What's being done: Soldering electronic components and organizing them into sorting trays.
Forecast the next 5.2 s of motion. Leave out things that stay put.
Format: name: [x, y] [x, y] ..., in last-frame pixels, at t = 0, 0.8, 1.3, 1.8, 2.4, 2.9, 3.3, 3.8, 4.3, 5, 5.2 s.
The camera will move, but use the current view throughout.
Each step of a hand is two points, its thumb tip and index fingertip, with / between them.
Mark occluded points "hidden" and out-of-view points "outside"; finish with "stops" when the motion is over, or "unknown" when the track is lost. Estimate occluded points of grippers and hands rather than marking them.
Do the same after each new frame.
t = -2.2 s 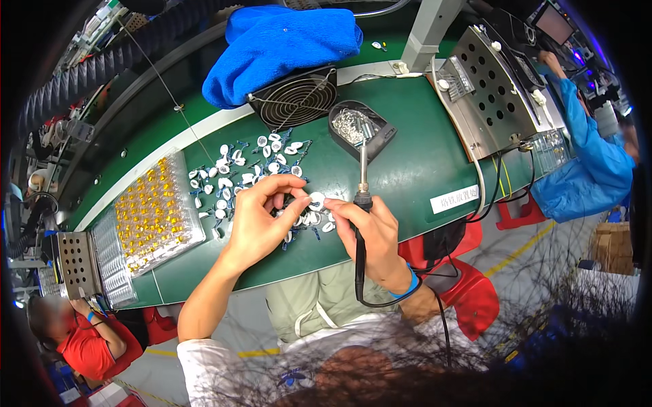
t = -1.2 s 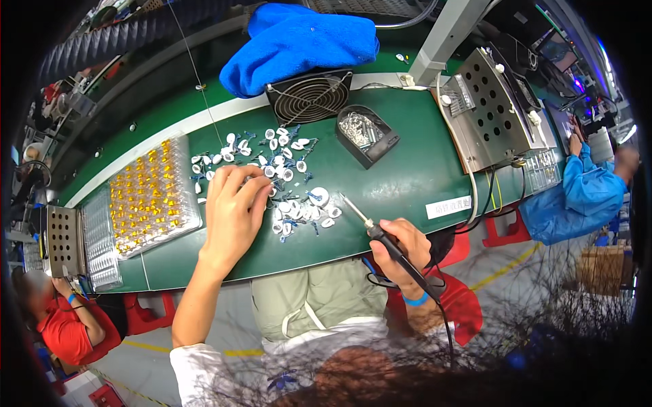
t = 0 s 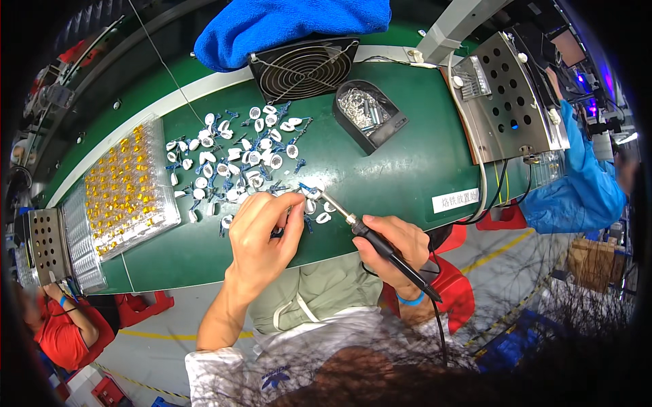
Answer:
black soldering iron: [367, 233] [384, 200] [386, 206] [378, 207] [381, 231] [366, 236] [364, 236] [371, 234] [369, 237] stops
small gold component: hidden hidden [151, 204] [125, 204] [297, 169] [309, 183] [310, 183] [310, 184] [303, 186] stops
left hand: [297, 204]/[300, 199] [217, 199]/[216, 187] [148, 214]/[144, 203] [133, 208]/[127, 196] [291, 175]/[296, 165] [303, 191]/[306, 181] [303, 191]/[306, 180] [303, 191]/[306, 180] [299, 193]/[305, 165] stops
right hand: [352, 242]/[366, 219] [368, 223]/[380, 185] [368, 212]/[375, 174] [356, 220]/[371, 184] [365, 244]/[379, 209] [347, 243]/[365, 219] [345, 244]/[361, 219] [353, 244]/[370, 218] [352, 246]/[367, 219] [347, 245]/[363, 219] [347, 244]/[363, 219]

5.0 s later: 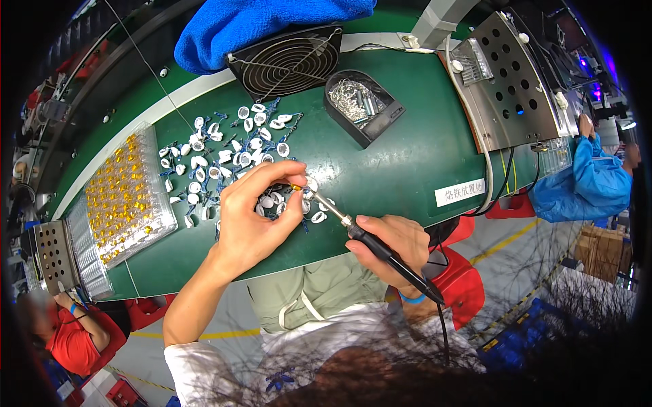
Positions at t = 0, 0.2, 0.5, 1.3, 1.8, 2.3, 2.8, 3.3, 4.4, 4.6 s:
black soldering iron: [363, 235] [363, 235] [362, 235] [367, 235] [392, 183] [383, 188] [380, 194] [365, 181] [384, 206] [361, 190]
white earbud shell with blue lead: [308, 191] [308, 192] [308, 192] [307, 191] [237, 217] hidden hidden hidden hidden hidden
small gold component: [296, 187] [297, 188] [297, 188] [296, 188] [229, 190] hidden hidden hidden hidden hidden
white earbud shell with blue lead: hidden hidden hidden hidden hidden [124, 101] [148, 98] [176, 97] [287, 190] [296, 197]
left hand: [294, 194]/[299, 166] [294, 194]/[299, 167] [294, 194]/[300, 167] [292, 196]/[298, 169] [217, 190]/[221, 179] [111, 90]/[114, 84] [184, 131]/[196, 110] [171, 101]/[169, 94] [288, 199]/[279, 191] [301, 207]/[289, 203]
right hand: [345, 244]/[360, 218] [345, 244]/[360, 218] [344, 245]/[359, 219] [350, 246]/[366, 216] [372, 174]/[381, 144] [363, 187]/[373, 163] [362, 188]/[369, 161] [351, 164]/[363, 138] [359, 193]/[359, 182] [334, 201]/[334, 192]

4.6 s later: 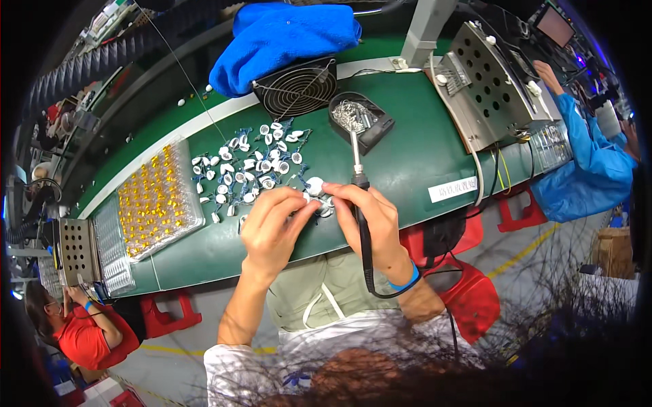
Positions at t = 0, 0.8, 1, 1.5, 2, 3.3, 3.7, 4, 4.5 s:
black soldering iron: [361, 188] [367, 193] [351, 203] [360, 192] [360, 195] [367, 226] [365, 227] [365, 227] [374, 224]
small gold component: hidden hidden hidden hidden [158, 195] [311, 186] stops
left hand: [312, 206]/[301, 200] [297, 193]/[303, 177] [300, 197]/[304, 184] [172, 202]/[171, 189] [159, 201]/[158, 192] [307, 194]/[308, 185] stops
right hand: [340, 200]/[338, 189] [340, 205]/[343, 198] [336, 214]/[335, 209] [338, 206]/[335, 199] [338, 206]/[335, 190] [354, 236]/[366, 210] [349, 237]/[361, 211] [349, 236]/[360, 211] [361, 236]/[369, 207]

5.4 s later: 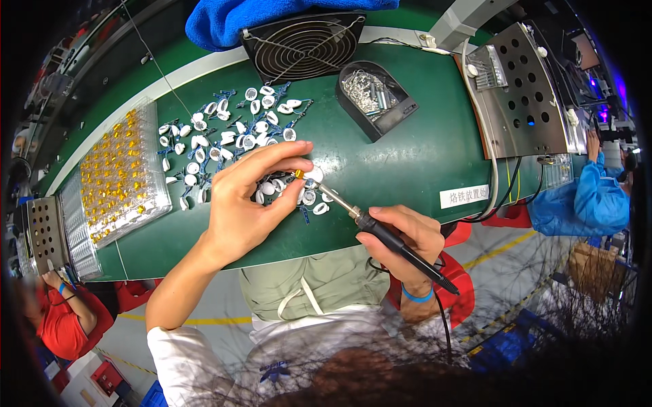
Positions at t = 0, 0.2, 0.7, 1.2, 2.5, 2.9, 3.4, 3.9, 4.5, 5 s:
black soldering iron: [373, 227] [372, 227] [372, 227] [372, 227] hidden [370, 227] [371, 226] [386, 220] [408, 178] [407, 178]

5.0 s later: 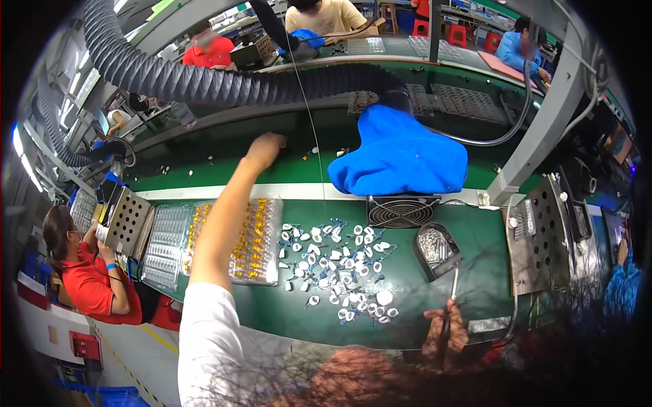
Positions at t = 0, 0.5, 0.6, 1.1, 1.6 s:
white earbud shell: hidden [252, 169] [251, 167] [286, 186] [291, 264]
left hand: [279, 148]/[280, 142] [246, 171]/[248, 165] [246, 169]/[248, 163] [280, 190]/[291, 180] [291, 271]/[300, 256]
right hand: [430, 318]/[440, 301] [431, 320]/[445, 305] [431, 317]/[442, 304] [434, 310]/[447, 294] [438, 310]/[453, 290]

